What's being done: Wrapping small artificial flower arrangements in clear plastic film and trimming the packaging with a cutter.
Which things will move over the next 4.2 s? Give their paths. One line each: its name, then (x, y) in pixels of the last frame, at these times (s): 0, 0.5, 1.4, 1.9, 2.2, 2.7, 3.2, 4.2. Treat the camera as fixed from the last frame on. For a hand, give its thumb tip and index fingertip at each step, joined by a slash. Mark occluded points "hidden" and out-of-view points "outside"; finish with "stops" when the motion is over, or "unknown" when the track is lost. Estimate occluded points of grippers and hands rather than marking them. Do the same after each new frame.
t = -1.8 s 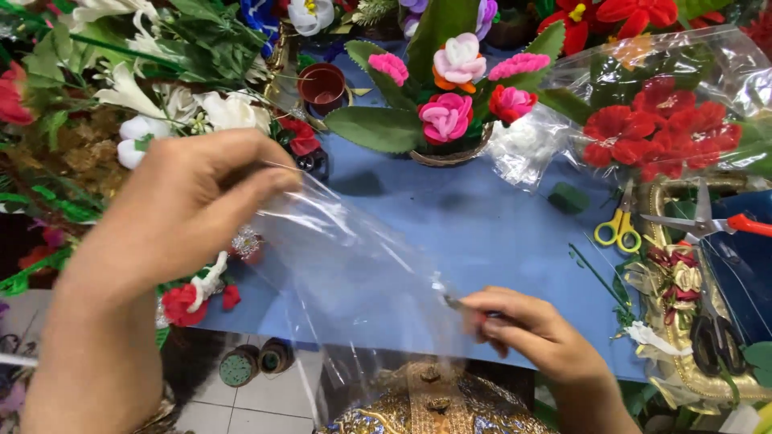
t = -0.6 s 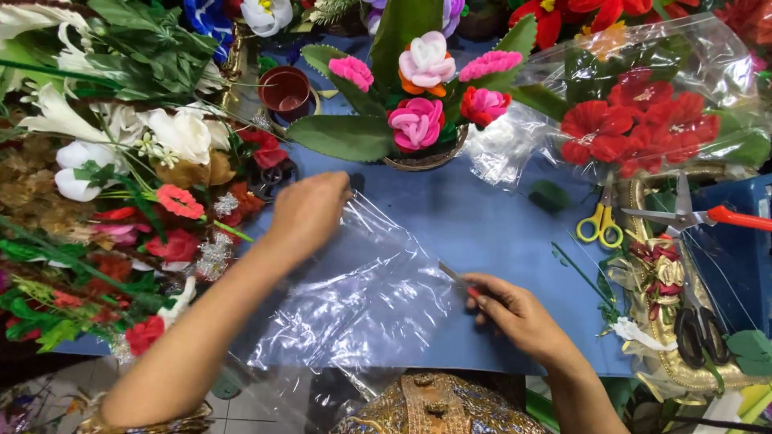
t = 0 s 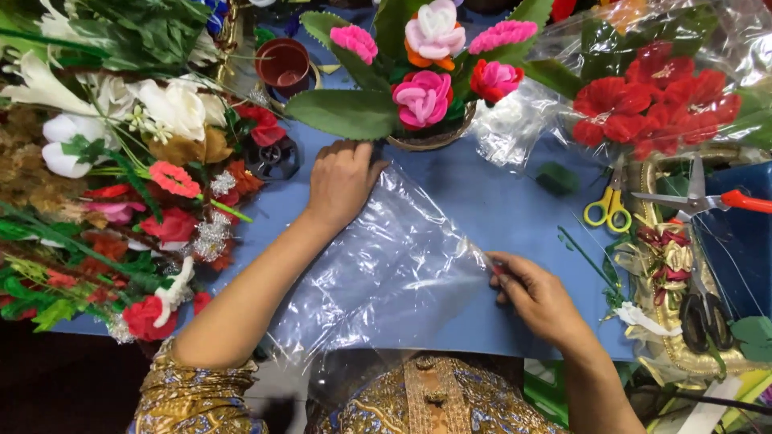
clear plastic film sheet: (374, 275) (364, 258) (359, 253) (356, 257) (356, 258) (354, 261) (347, 253) (352, 258)
red-handled cutter knife: (498, 271) (498, 262) (502, 247) (498, 257) (499, 262) (503, 264) (493, 264) (497, 256)
left hand: (383, 167)/(365, 152) (282, 280)/(262, 279) (300, 340)/(309, 351) (299, 344)/(279, 317) (296, 342)/(268, 312) (297, 336)/(272, 308) (274, 316)/(257, 281) (302, 325)/(254, 274)
right hand: (505, 279)/(489, 257) (508, 271)/(493, 250) (510, 261)/(495, 236) (507, 271)/(493, 247) (508, 276)/(494, 253) (512, 277)/(498, 250) (502, 277)/(487, 250) (508, 271)/(488, 236)

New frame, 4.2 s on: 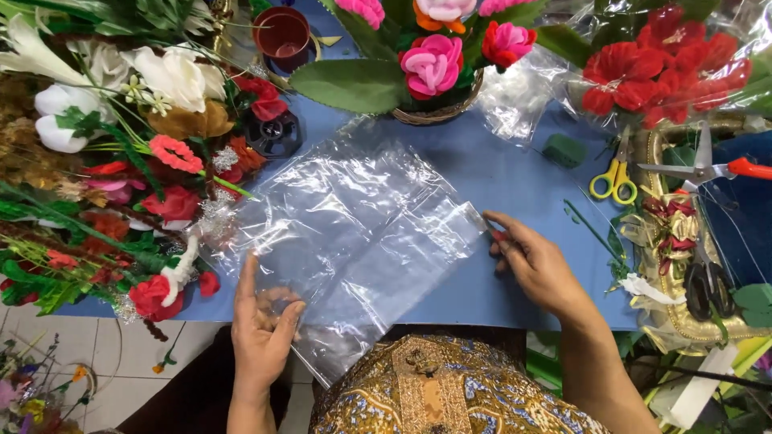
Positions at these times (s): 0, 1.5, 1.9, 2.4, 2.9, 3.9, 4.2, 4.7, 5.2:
clear plastic film sheet: (350, 241) (353, 236) (355, 234) (358, 239) (352, 236) (333, 225) (340, 224) (345, 226) (355, 229)
red-handled cutter knife: (496, 235) (500, 233) (510, 240) (510, 235) (503, 232) (490, 193) (492, 195) (505, 194) (510, 196)
left hand: (301, 310)/(250, 259) (303, 329)/(258, 304) (307, 314)/(264, 287) (307, 322)/(285, 289) (320, 336)/(275, 280) (418, 188)/(409, 146) (421, 165)/(393, 119) (449, 211)/(449, 159) (466, 230)/(477, 175)
right hand: (508, 250)/(486, 215) (506, 248)/(493, 218) (511, 253)/(505, 214) (510, 248)/(502, 210) (505, 244)/(492, 209) (491, 197)/(472, 173) (491, 194)/(467, 176) (516, 207)/(489, 178) (513, 207)/(501, 180)

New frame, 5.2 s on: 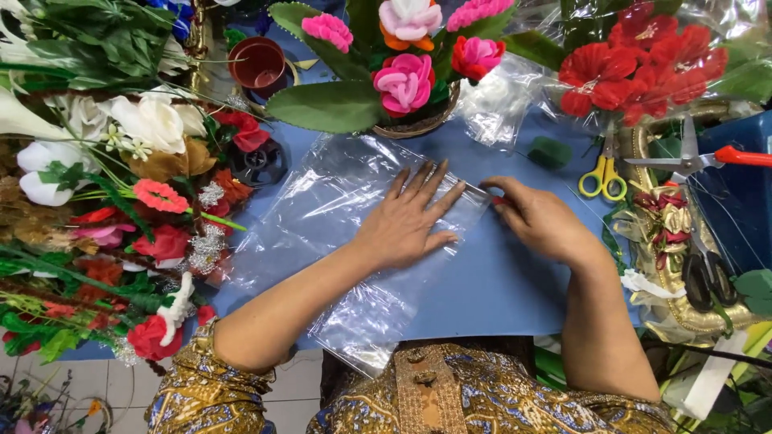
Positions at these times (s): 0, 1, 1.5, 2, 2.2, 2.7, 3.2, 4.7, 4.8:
red-handled cutter knife: (498, 200) (507, 200) (510, 199) (511, 197) (498, 191) (490, 187) (486, 178) (463, 164) (464, 165)
right hand: (502, 210)/(488, 184) (509, 207)/(491, 186) (518, 205)/(507, 190) (519, 202)/(507, 184) (503, 197)/(494, 181) (493, 192)/(487, 175) (494, 184)/(484, 173) (469, 169)/(456, 153) (465, 171)/(457, 154)

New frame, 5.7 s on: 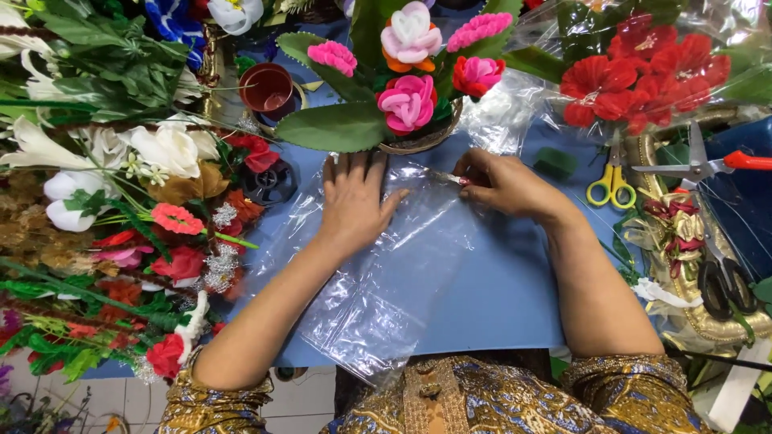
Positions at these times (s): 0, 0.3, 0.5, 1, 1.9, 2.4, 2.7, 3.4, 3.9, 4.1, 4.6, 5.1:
clear plastic film sheet: (368, 263) (367, 263) (367, 266) (365, 277) stops
red-handled cutter knife: (466, 182) (465, 182) (466, 188) (473, 208) (469, 205) (474, 207) (462, 207) (458, 198) (460, 191) (453, 191) (448, 189) (437, 185)
left hand: (408, 190)/(382, 155) (397, 187)/(377, 149) (397, 185)/(379, 152) (405, 202)/(385, 165) (426, 207)/(390, 165) (426, 208)/(390, 165) (426, 210)/(389, 165) (426, 211)/(389, 165) stops
right hand: (465, 196)/(461, 176) (465, 198)/(461, 176) (469, 203)/(463, 182) (474, 224)/(469, 204) (473, 212)/(466, 199) (480, 214)/(469, 197) (467, 212)/(457, 196) (464, 204)/(456, 181) (465, 196)/(460, 178) (456, 196)/(449, 178) (453, 193)/(445, 174) (440, 189)/(435, 172)

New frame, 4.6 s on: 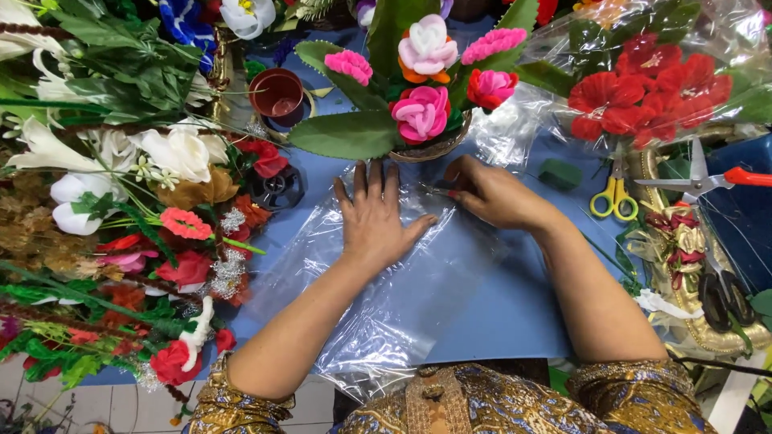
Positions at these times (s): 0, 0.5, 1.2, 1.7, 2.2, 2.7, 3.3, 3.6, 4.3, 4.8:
clear plastic film sheet: (372, 283) (372, 284) (369, 286) (376, 298) stops
red-handled cutter knife: (454, 194) (441, 189) (435, 194) (453, 214) (442, 211) (440, 205) (443, 201) (446, 201) (435, 192) (427, 186)
left hand: (435, 217)/(393, 168) (434, 220)/(395, 168) (429, 217)/(393, 168) (445, 245)/(408, 188) (447, 247)/(400, 184) (446, 249)/(398, 185) stops
right hand: (458, 199)/(450, 179) (445, 194)/(441, 177) (434, 200)/(434, 184) (448, 228)/(449, 212) (442, 217)/(438, 201) (444, 213)/(436, 197) (455, 214)/(444, 200) (457, 211)/(450, 195) (442, 203)/(439, 188) (433, 194)/(432, 182)

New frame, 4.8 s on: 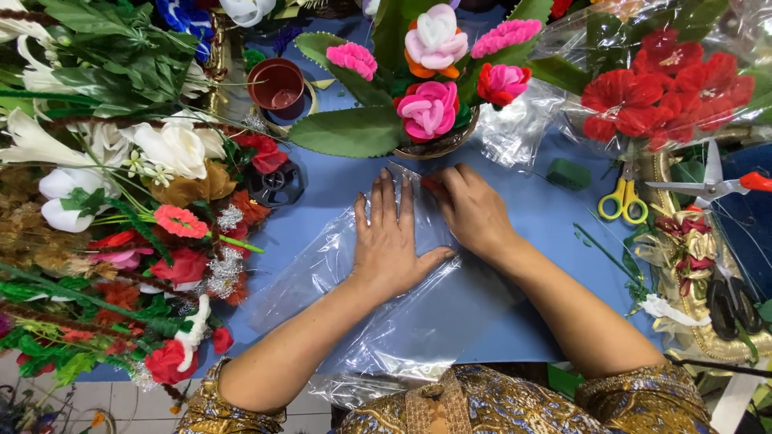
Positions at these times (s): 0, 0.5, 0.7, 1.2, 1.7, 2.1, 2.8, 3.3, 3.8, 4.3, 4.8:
clear plastic film sheet: (380, 297) (380, 299) (379, 299) (375, 298) (362, 305) (365, 292) (378, 284) (354, 277) (202, 295) (196, 317) (160, 199)
narrow clear plastic film piece: hidden hidden hidden hidden hidden hidden hidden (506, 217) (446, 257) (437, 247) (430, 256)
red-handled cutter knife: (431, 184) (425, 177) (433, 180) (462, 187) (507, 188) stops
left hand: (453, 252)/(406, 183) (452, 252)/(406, 184) (453, 253)/(405, 185) (452, 246)/(410, 183) (447, 245)/(425, 205) (341, 276)/(315, 245) (287, 287)/(279, 243) (265, 309)/(270, 268) (122, 342)/(120, 264) (76, 402)/(105, 357) (32, 171)/(41, 123)
right hand: (436, 192)/(435, 179) (431, 187)/(431, 175) (437, 189)/(440, 179) (470, 197)/(471, 185) (428, 231)/(445, 203) (438, 237)/(441, 220) (518, 203)/(543, 163) (612, 142)/(620, 122) (537, 197)/(526, 176) (506, 205)/(503, 171) (544, 188)/(542, 144)

